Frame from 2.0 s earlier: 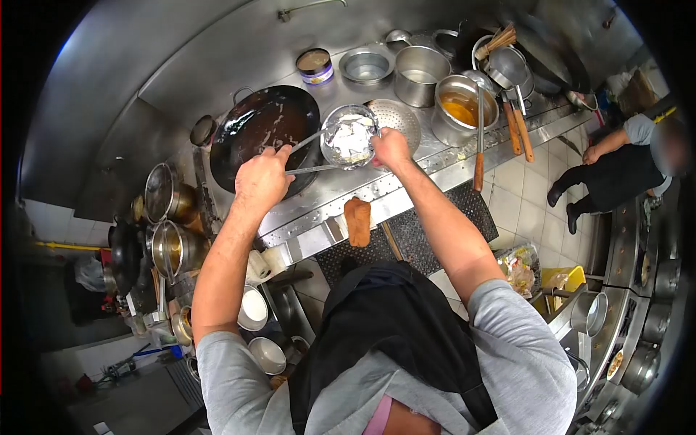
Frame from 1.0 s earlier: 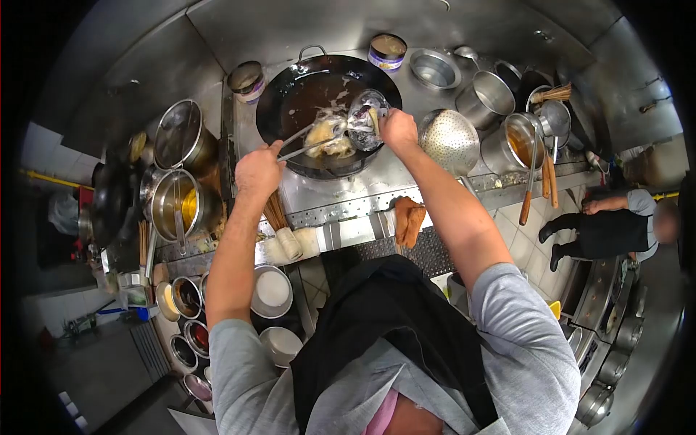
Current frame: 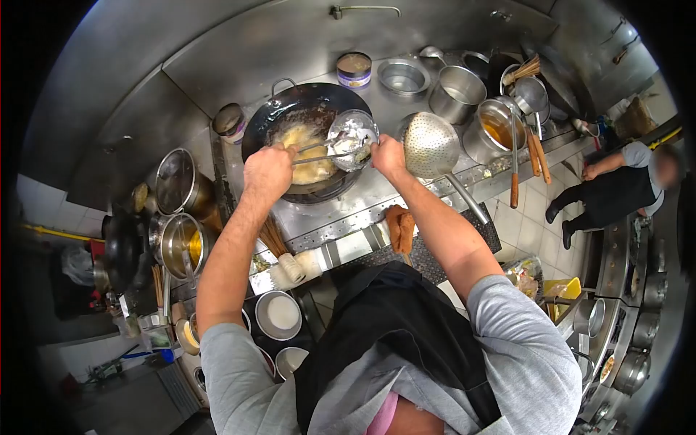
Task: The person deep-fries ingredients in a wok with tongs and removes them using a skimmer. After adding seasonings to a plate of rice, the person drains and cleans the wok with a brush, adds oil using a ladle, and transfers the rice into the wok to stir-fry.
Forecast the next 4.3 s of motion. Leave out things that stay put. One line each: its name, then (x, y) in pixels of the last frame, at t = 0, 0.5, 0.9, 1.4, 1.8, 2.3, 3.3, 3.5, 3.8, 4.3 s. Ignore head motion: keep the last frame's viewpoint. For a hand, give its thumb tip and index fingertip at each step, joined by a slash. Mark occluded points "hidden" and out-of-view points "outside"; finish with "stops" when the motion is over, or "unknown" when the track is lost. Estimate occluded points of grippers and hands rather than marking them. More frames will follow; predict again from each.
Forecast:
metal tongs: (321, 152) (306, 161) (292, 157) (301, 157) (309, 148) (335, 148) (354, 160) (364, 155) (355, 151) (343, 144)
small steel bowl: (352, 139) (340, 146) (349, 142) (357, 141) (361, 135) (370, 135) (399, 144) (400, 143) (403, 141) (387, 138)
left hand: (290, 168)/(294, 149) (277, 177)/(280, 162) (265, 180)/(262, 161) (269, 169)/(273, 157) (281, 172)/(277, 151) (308, 167)/(305, 147) (328, 179)/(327, 152) (336, 171)/(337, 145) (331, 169)/(326, 146) (316, 165)/(312, 141)
right hand: (374, 144)/(375, 146) (358, 146)/(362, 147) (367, 146)/(369, 147) (370, 144)/(372, 146) (377, 143)/(377, 147) (382, 147)/(379, 150) (406, 154)/(407, 162) (408, 153)/(406, 156) (411, 153)/(408, 158) (396, 148)/(393, 153)

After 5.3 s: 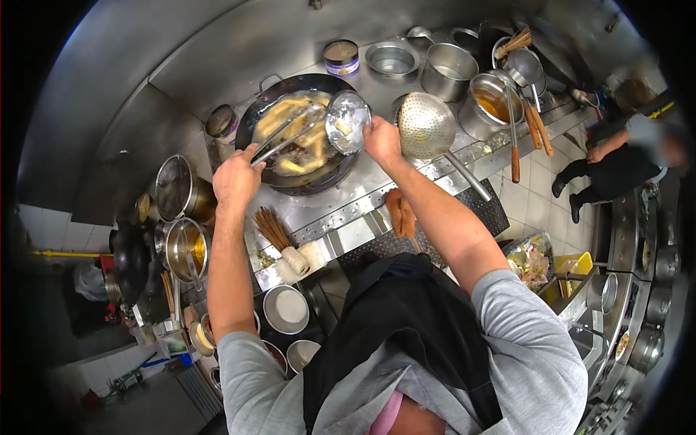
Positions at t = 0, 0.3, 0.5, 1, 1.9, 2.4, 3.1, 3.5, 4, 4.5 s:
metal tongs: (285, 134) (295, 145) (271, 150) (431, 167) (521, 242) (332, 266) hidden hidden (315, 257) (315, 257)
small steel bowl: (348, 122) (339, 123) (356, 120) (536, 240) (541, 356) (551, 357) stops
wire mesh skimmer: (173, 186) (173, 186) (173, 186) (173, 186) (173, 186) (173, 186) (173, 186) (173, 186) (220, 132) (264, 153)
left hand: (261, 165)/(253, 145) (271, 164)/(271, 144) (247, 169)/(241, 147) (405, 212)/(380, 191) (482, 275)/(465, 256) (345, 279)/(330, 273) (193, 280)/(186, 275) (195, 253)/(198, 254) (235, 234)/(229, 221) (294, 243)/(294, 232)
right hand: (365, 126)/(367, 129) (358, 125)/(361, 127) (374, 123)/(376, 126) (550, 265)/(545, 267) (557, 363)/(554, 361) (521, 285)/(521, 286) (470, 308)/(470, 309) (468, 282)/(466, 282) (463, 312)/(462, 311) (489, 294)/(487, 294)

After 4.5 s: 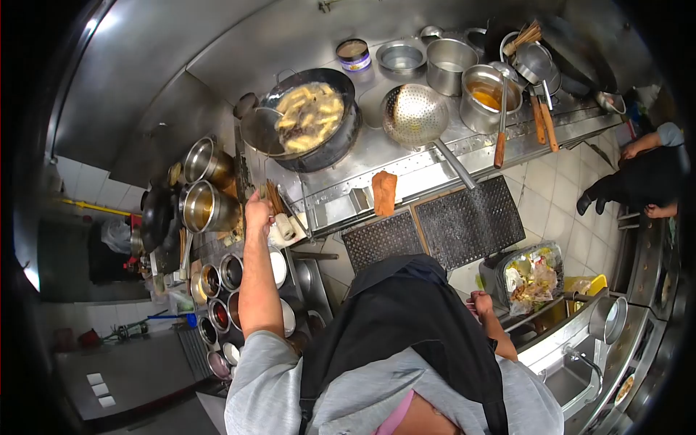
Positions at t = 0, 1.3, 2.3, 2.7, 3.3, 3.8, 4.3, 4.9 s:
wire mesh skimmer: (266, 130) (275, 116) (307, 102) (278, 108) (277, 122) (306, 106) (309, 113) (309, 113)
left hand: (268, 198)/(270, 190) (269, 176)/(265, 166) (278, 205)/(274, 190) (255, 205)/(251, 190) (266, 187)/(263, 174) (276, 189)/(279, 171) (334, 266)/(335, 259) (351, 288)/(354, 285)

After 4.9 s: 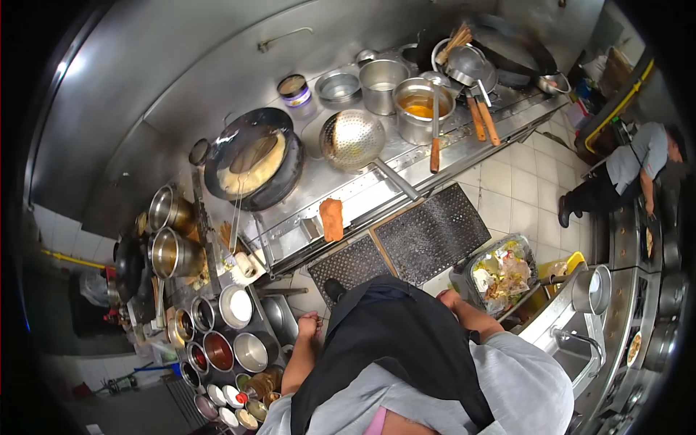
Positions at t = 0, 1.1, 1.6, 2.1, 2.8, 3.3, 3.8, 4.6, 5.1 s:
left hand: (317, 315)/(319, 312) (406, 276)/(413, 258) (417, 268)/(421, 249) (403, 266)/(410, 250) (392, 267)/(403, 250) (396, 264)/(401, 247) (390, 264)/(394, 246) (387, 268)/(392, 248) (274, 271)/(273, 264)
right hand: (434, 308)/(436, 303) (374, 266)/(371, 261) (385, 263)/(384, 260) (375, 259)/(375, 257) (380, 249)/(374, 246) (379, 250)/(373, 244) (369, 250)/(363, 248) (371, 261)/(364, 256) (445, 296)/(448, 298)

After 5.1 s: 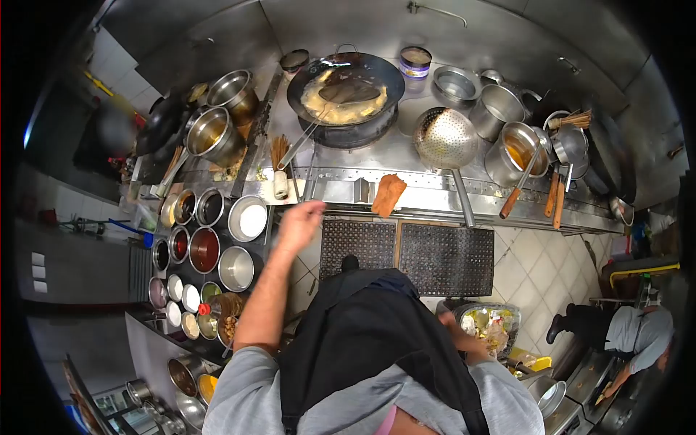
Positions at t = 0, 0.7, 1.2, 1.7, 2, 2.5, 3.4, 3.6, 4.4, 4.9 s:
wire mesh skimmer: (348, 91) (344, 89) (298, 64) (325, 85) (347, 74) (334, 92) stops
plate of rice: hidden hidden hidden hidden hidden hidden outside outside (228, 365) (216, 241)
left hand: (319, 213)/(322, 205) (292, 152)/(294, 133) (252, 124)/(255, 110) (289, 135)/(295, 123) (289, 125)/(296, 109) (285, 151)/(288, 144) outside outside (275, 355)/(274, 349) (194, 327)/(188, 323)
right hand: (433, 322)/(434, 325) (418, 301)/(415, 302) (419, 306)/(417, 305) (423, 311)/(420, 310) (424, 307)/(420, 306) (429, 269)/(427, 271) (339, 281)/(338, 286) (343, 273)/(344, 278) (266, 305)/(264, 307) (232, 233)/(228, 232)

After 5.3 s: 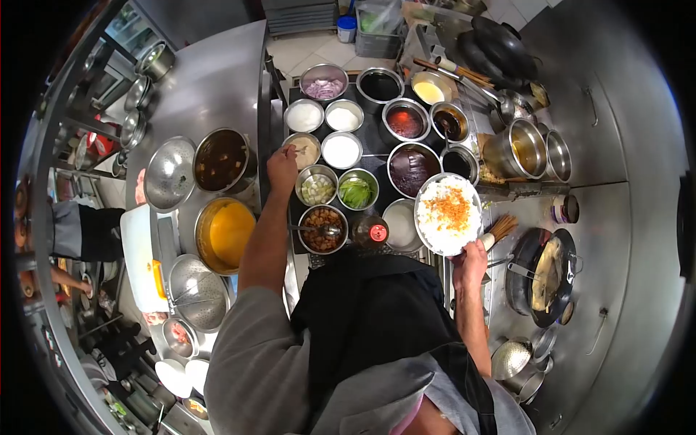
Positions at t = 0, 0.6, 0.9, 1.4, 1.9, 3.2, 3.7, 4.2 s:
plate of rice: (448, 213) (416, 186) (398, 176) (398, 178) (413, 187) (415, 197) (413, 196) (405, 183)
small metal spoon: (299, 150) (299, 152) (319, 149) (392, 179) (340, 149) (331, 148) (331, 149) (305, 147)
left hand: (292, 147)/(292, 147) (278, 150)/(283, 150) (286, 154)/(292, 152) (376, 195)/(382, 190) (331, 143)/(329, 144) (314, 141)/(319, 143) (311, 141)/(316, 143) (303, 139)/(309, 140)
right hand: (466, 241)/(465, 236) (438, 209)/(437, 206) (421, 195)/(423, 200) (420, 196)/(418, 199) (434, 208)/(435, 212) (435, 219)/(435, 221) (433, 218)/(433, 219) (425, 203)/(426, 207)

